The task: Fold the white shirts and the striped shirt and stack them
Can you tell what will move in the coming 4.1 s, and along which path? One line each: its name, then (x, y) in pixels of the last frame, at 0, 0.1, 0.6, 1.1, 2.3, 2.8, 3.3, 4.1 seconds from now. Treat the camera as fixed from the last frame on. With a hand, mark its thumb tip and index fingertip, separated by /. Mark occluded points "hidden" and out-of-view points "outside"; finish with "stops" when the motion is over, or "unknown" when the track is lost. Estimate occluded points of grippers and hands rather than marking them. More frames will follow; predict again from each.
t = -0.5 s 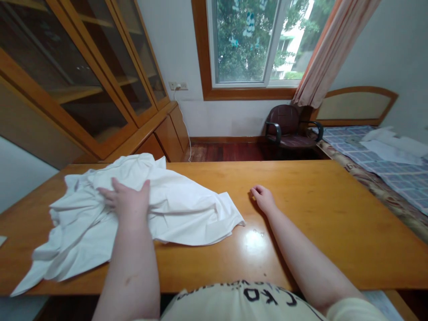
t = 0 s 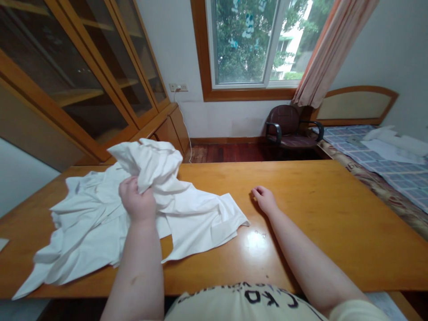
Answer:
white button-up shirt: (184, 202) (189, 195) (234, 231) (236, 236) (230, 224) (230, 219) (226, 217) (224, 217)
left hand: (150, 183)/(143, 181) (163, 183)/(154, 176) (211, 193)/(210, 188) (248, 235)/(252, 211) (235, 212)/(233, 213) (201, 186)/(205, 182) (195, 185)/(199, 181) (229, 210)/(235, 201)
right hand: (253, 190)/(252, 195) (253, 190)/(252, 195) (252, 190)/(250, 191) (247, 199)/(246, 196) (248, 197)/(250, 199) (267, 184)/(267, 188) (251, 197)/(251, 198) (245, 209)/(239, 207)

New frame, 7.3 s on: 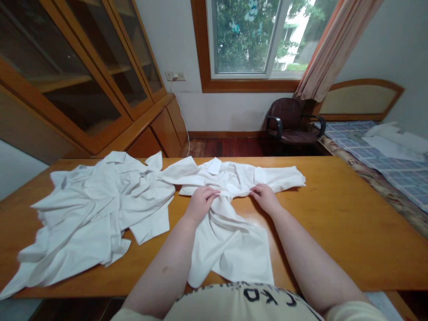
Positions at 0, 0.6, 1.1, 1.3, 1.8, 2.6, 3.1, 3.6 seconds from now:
white button-up shirt: (231, 205) (236, 199) (238, 199) (238, 197) (240, 194) (240, 185) (240, 185) (240, 181)
left hand: (216, 194)/(220, 194) (196, 184)/(200, 182) (198, 187)/(202, 181) (219, 199)/(223, 187) (214, 195)/(218, 196) (178, 188)/(181, 186) (213, 197)/(213, 183) (215, 197)/(214, 198)
right hand: (250, 192)/(249, 194) (278, 181)/(277, 181) (273, 184)/(271, 176) (257, 193)/(252, 184) (256, 191)/(252, 192) (275, 180)/(273, 183) (255, 199)/(248, 193) (255, 191)/(252, 192)

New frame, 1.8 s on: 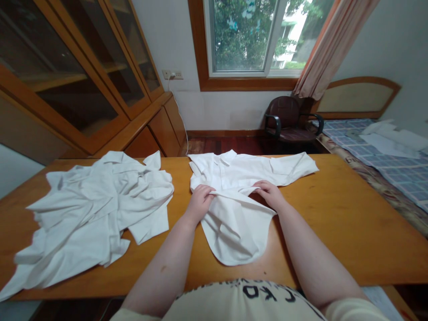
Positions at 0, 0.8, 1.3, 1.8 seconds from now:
white button-up shirt: (239, 193) (239, 183) (239, 184) (239, 180)
left hand: (213, 194)/(217, 195) (177, 188)/(180, 185) (212, 196)/(212, 182) (214, 196)/(213, 197)
right hand: (255, 189)/(251, 190) (274, 178)/(272, 181) (254, 197)/(247, 191) (254, 189)/(251, 190)

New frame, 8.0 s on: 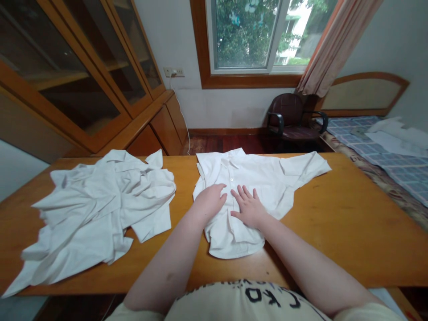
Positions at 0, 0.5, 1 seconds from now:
left hand: (224, 194)/(225, 186) (218, 173)/(217, 165) (184, 166)/(188, 156)

